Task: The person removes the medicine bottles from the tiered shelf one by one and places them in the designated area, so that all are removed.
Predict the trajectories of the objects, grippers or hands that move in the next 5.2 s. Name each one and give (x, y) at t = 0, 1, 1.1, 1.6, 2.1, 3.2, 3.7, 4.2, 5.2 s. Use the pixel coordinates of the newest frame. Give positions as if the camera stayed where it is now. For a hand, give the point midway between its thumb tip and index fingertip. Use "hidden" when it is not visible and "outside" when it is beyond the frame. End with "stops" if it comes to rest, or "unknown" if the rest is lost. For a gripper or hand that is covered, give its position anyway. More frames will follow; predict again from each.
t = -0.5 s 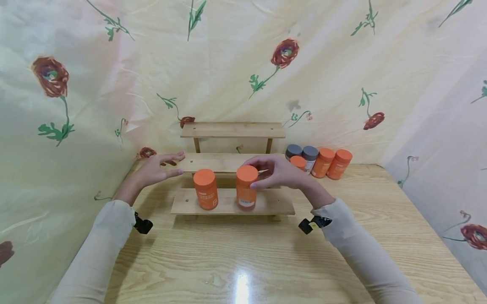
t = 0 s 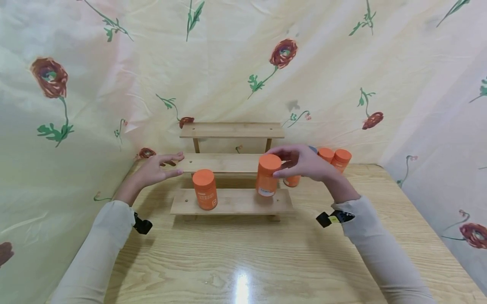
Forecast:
orange medicine bottle with white label patch: (268, 176) (311, 164) (313, 164) (319, 166) (320, 171) (314, 176) (312, 175) stops
right hand: (278, 167) (322, 154) (324, 155) (329, 157) (331, 162) (324, 168) (323, 166) stops

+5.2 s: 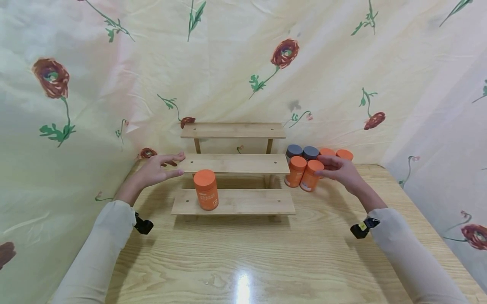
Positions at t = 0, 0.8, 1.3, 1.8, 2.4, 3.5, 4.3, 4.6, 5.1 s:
orange medicine bottle with white lettering: (206, 190) (206, 190) (206, 190) (206, 190) (206, 190) (206, 189) (207, 190) (210, 191) (230, 187)
right hand: (325, 164) (324, 151) (299, 152) (262, 162) (230, 175) (213, 180) (214, 182) (217, 182) (237, 177)

